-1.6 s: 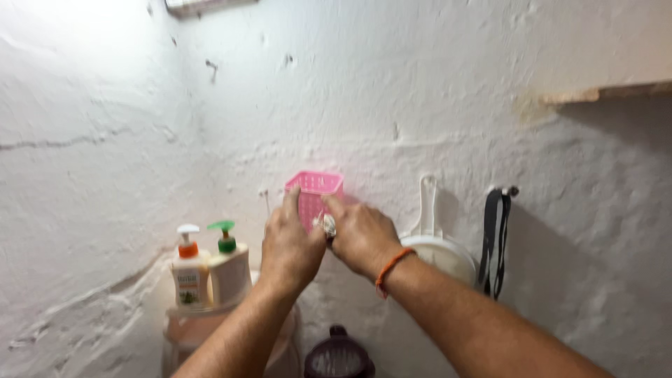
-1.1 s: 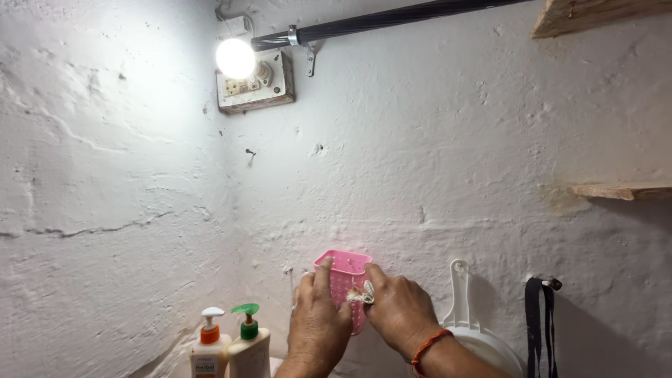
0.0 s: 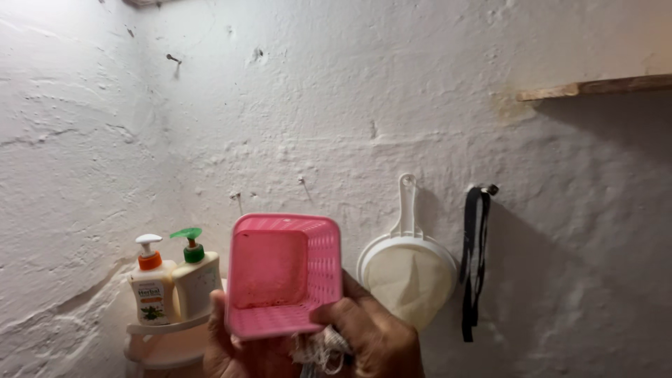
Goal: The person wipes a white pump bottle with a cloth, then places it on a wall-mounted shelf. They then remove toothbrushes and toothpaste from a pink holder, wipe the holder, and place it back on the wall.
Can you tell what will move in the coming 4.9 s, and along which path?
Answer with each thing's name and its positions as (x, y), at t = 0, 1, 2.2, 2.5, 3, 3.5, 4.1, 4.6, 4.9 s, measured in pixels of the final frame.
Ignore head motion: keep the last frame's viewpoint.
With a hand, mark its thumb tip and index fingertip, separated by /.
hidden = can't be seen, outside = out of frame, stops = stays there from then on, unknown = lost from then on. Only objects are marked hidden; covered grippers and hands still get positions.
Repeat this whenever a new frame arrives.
pink perforated plastic holder: (284, 275) (293, 376) hidden hidden outside outside outside outside outside
beige striped cloth: (320, 353) outside hidden hidden hidden hidden hidden hidden hidden
left hand: (214, 272)/(257, 255) outside/(285, 270) unknown
right hand: (313, 329)/(316, 317) outside unknown

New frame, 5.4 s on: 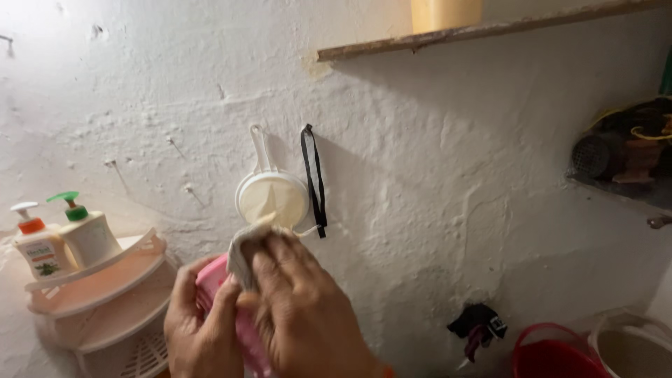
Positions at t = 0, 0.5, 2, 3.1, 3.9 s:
pink perforated plastic holder: (233, 310) (255, 315) (267, 307) (273, 280) (227, 284)
beige striped cloth: (250, 248) (260, 245) (289, 252) (330, 258) (315, 259)
left hand: (233, 278)/(228, 259) (249, 283)/(243, 269) (287, 330)/(250, 251) (199, 280)/(232, 256) (266, 322)/(183, 264)
right hand: (238, 300)/(258, 244) (270, 263)/(281, 229) (277, 243)/(262, 267) (349, 230)/(310, 250) (304, 281)/(299, 249)

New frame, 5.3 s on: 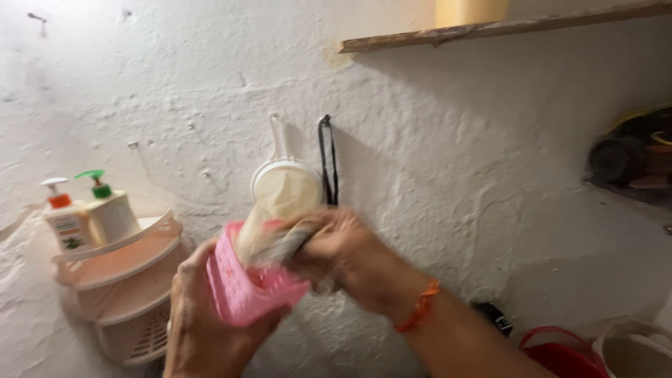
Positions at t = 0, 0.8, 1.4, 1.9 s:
pink perforated plastic holder: (250, 279) (212, 258) (178, 248) (152, 269)
beige striped cloth: (277, 242) (302, 235) (193, 226) (143, 222)
left hand: (284, 306)/(218, 241) (162, 257)/(205, 235) (149, 253)/(204, 225) (140, 258)/(192, 229)
right hand: (293, 253)/(275, 251) (315, 205)/(297, 207) (162, 282)/(163, 232) (140, 288)/(134, 242)

